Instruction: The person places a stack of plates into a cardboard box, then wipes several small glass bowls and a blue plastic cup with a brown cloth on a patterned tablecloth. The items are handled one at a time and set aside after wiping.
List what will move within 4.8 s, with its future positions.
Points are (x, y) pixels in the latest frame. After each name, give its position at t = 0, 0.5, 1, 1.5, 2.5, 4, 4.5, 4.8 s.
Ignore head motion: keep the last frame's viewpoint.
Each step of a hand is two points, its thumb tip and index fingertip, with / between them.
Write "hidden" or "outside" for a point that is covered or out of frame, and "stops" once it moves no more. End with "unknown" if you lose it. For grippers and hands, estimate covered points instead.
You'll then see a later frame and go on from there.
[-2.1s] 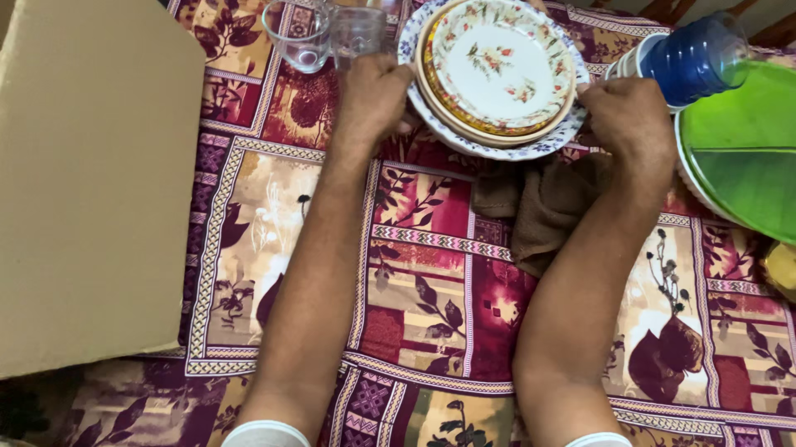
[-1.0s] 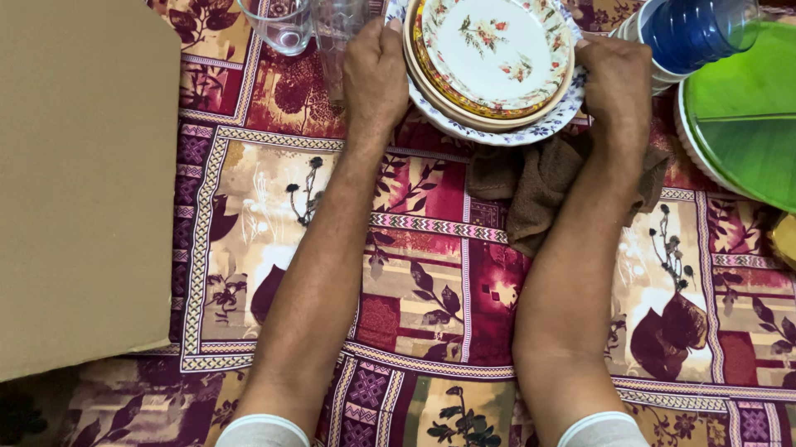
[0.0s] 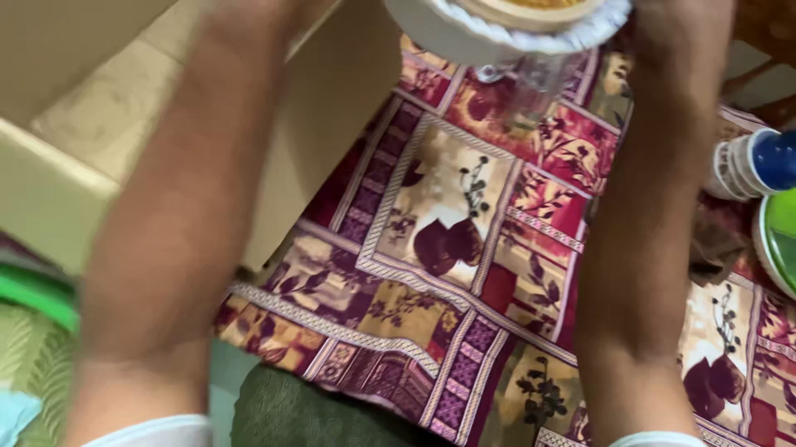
stack of patterned plates: (510, 22) (218, 34) (199, 44) (212, 50) (293, 47) stops
cardboard box: (162, 137) (162, 137) (162, 137) (162, 137) (238, 142) (247, 144) stops
clear glass mug: hidden hidden hidden hidden hidden (508, 97) (474, 101) (447, 104)
tall clear glass: (535, 93) (535, 93) (535, 93) (535, 93) hidden (542, 123) (562, 108) outside
left hand: (393, 15)/(392, 30) (136, 47)/(126, 63) (132, 67)/(121, 81) (164, 59)/(151, 69) unknown
right hand: outside/(641, 8) outside (316, 3)/(321, 11) (327, 57)/(310, 14) (425, 62)/(422, 57) (560, 118)/(559, 114) (575, 123)/(581, 113) outside

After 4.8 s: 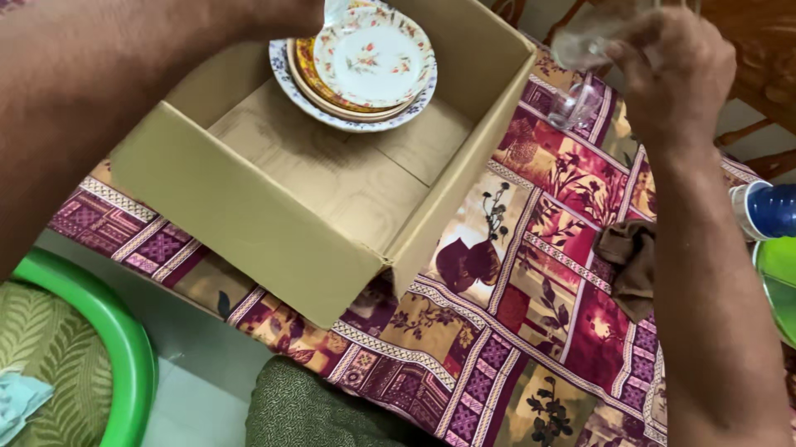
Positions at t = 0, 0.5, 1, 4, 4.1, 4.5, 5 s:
clear glass mug: (483, 128) (446, 127) (448, 127) (442, 135) stops
tall clear glass: (595, 40) (468, 85) stops
clear glass mug: (575, 106) (575, 106) (575, 106) (375, 15) (310, 32) (268, 117) (272, 98)
right hand: (631, 44)/(641, 48) (479, 98)/(480, 88) (481, 115)/(479, 98) (406, 26)/(402, 15) (347, 41)/(340, 25) (293, 93)/(301, 94) (305, 98)/(296, 74)

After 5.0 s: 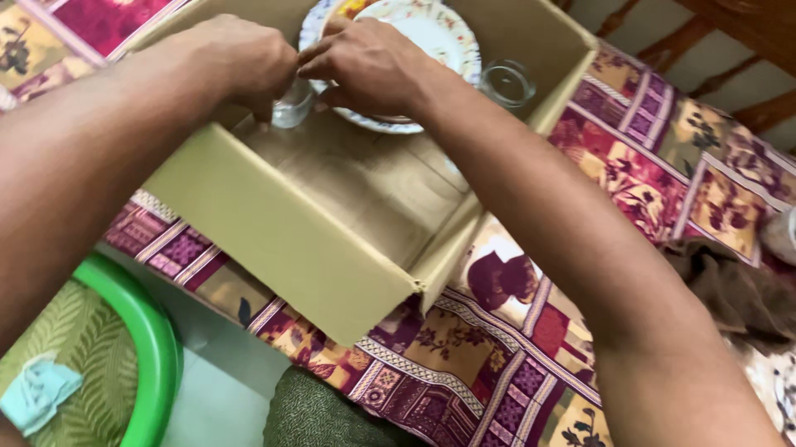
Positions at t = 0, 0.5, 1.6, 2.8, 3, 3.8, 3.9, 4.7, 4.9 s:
cardboard box: (354, 161) (337, 141) (343, 94) stops
clear glass mug: (290, 103) (289, 70) hidden hidden hidden hidden hidden hidden hidden
brown cloth: (734, 292) (734, 292) (701, 252) (761, 309) (759, 309) (731, 285) (731, 284) (732, 294) (732, 294)
stack of blue bowls: outside outside outside outside outside (687, 185) (678, 189) (648, 174) (648, 174)
left hand: (261, 118)/(271, 91) (261, 9)/outside (631, 99)/(623, 63) outside outside (624, 201)/(611, 143) (623, 203)/(610, 140) (650, 189)/(586, 104) (633, 161)/(573, 104)
right hand: (326, 107)/(315, 79) (503, 155)/(560, 84) (600, 210)/(647, 167) (733, 271)/(725, 252) (734, 269)/(727, 250) (716, 256)/(717, 243) (703, 253)/(716, 243) outside outside

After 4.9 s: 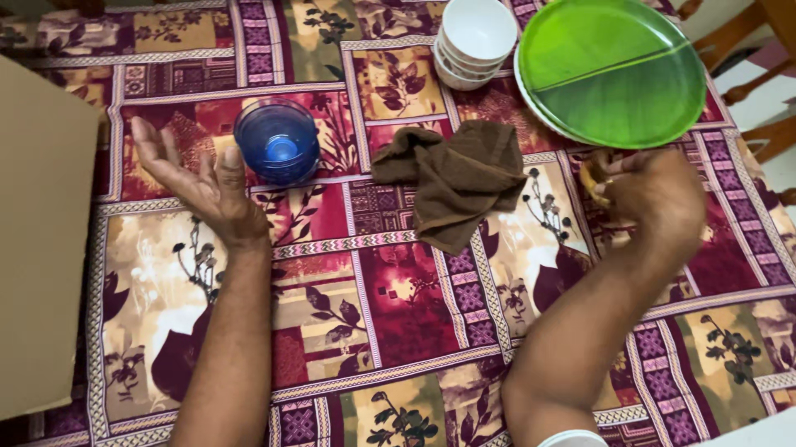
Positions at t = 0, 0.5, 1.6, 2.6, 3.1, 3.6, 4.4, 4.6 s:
brown cloth: (454, 180) (454, 180) (441, 188) (263, 147) (322, 154) (373, 146) (411, 158) (373, 159)
stack of blue bowls: (277, 142) (277, 142) (291, 138) (224, 144) stops
small gold bowl: (597, 181) (357, 83) (293, 135) stops
translucent blue bowl: hidden hidden (295, 123) (292, 90) (312, 91) (343, 150) (352, 124) (325, 133)
left hand: (233, 151)/(144, 131) (230, 139)/(174, 109) (314, 148)/(259, 99) (283, 137)/(284, 113) (326, 125)/(341, 121) (308, 136)/(335, 155) (378, 160)/(320, 107) (346, 164)/(306, 94)
right hand: (604, 178)/(608, 166) (410, 103)/(408, 93) (419, 196)/(461, 140) (318, 191)/(336, 86) (350, 143)/(365, 76) (365, 136)/(391, 71) (380, 140)/(396, 117) (359, 165)/(360, 132)

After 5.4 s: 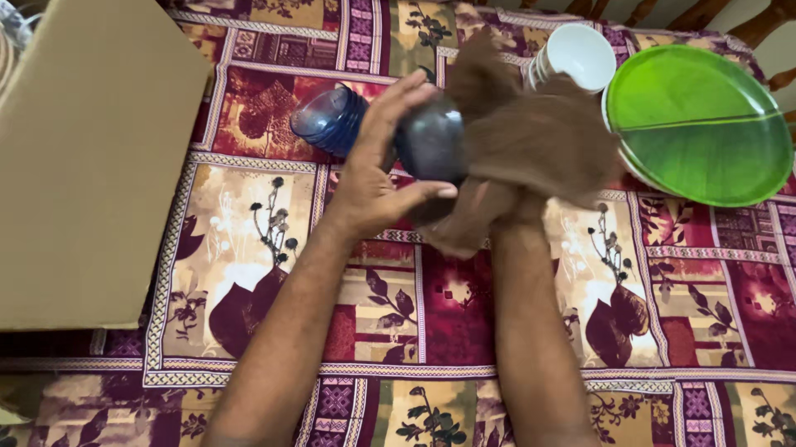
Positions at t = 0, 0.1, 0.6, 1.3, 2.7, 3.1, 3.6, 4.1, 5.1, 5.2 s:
brown cloth: (529, 143) (498, 153) (487, 226) (403, 197) (440, 160) (489, 144) (509, 141) (503, 140) (399, 186) (405, 193)
translucent blue bowl: (432, 139) (428, 151) (431, 168) (392, 123) (432, 104) (450, 104) (473, 161) (443, 101) (410, 98) (399, 110)
left hand: (452, 197)/(421, 91) (450, 198)/(441, 103) (442, 204)/(442, 119) (391, 136)/(404, 101) (432, 149)/(440, 118) (450, 148)/(459, 130) (450, 170)/(465, 174) (447, 151)/(460, 137) (375, 102)/(412, 89) (367, 100)/(406, 87)
right hand: (503, 124)/(518, 85) (482, 133)/(493, 92) (491, 163)/(464, 144) (399, 209)/(409, 145) (416, 179)/(461, 101) (455, 154)/(448, 111) (500, 134)/(488, 110) (462, 139)/(466, 120) (387, 209)/(407, 128) (398, 205)/(414, 134)

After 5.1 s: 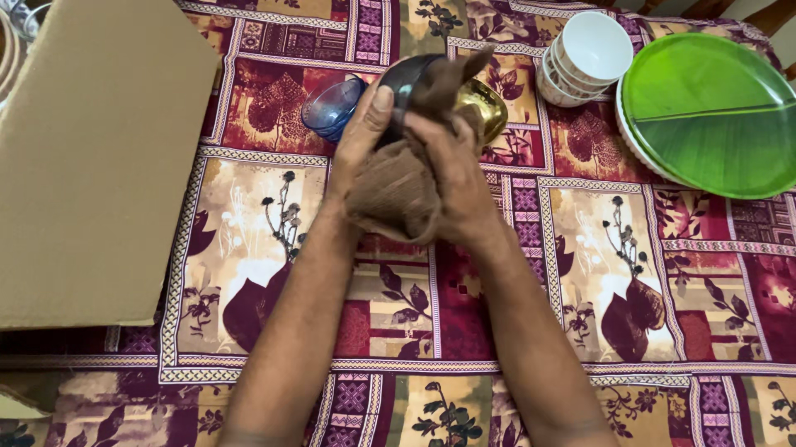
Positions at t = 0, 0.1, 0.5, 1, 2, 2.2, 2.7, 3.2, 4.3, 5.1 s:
brown cloth: (400, 180) (407, 187) (475, 154) (491, 155) (490, 195) (541, 173) (653, 121) (497, 139) (494, 171) (475, 166)
translucent blue bowl: (410, 89) (400, 102) (425, 110) (470, 136) (443, 144) (427, 152) (421, 172) (420, 170) hidden hidden
translucent blue bowl: hidden hidden hidden hidden hidden hidden (327, 108) hidden (475, 120) hidden
left hand: (375, 95)/(412, 80) (366, 92)/(406, 78) (386, 102)/(434, 100) (463, 183)/(454, 101) (438, 189)/(437, 121) (431, 190)/(421, 114) (411, 212)/(425, 158) (397, 122)/(370, 109) (458, 187)/(470, 153) (454, 188)/(454, 137)
right hand: (389, 204)/(408, 121) (400, 200)/(415, 127) (446, 148)/(478, 90) (484, 150)/(483, 107) (497, 159)/(480, 136) (571, 182)/(540, 131) (599, 126)/(596, 111) (530, 112)/(512, 103) (495, 115)/(509, 75) (532, 148)/(494, 62)

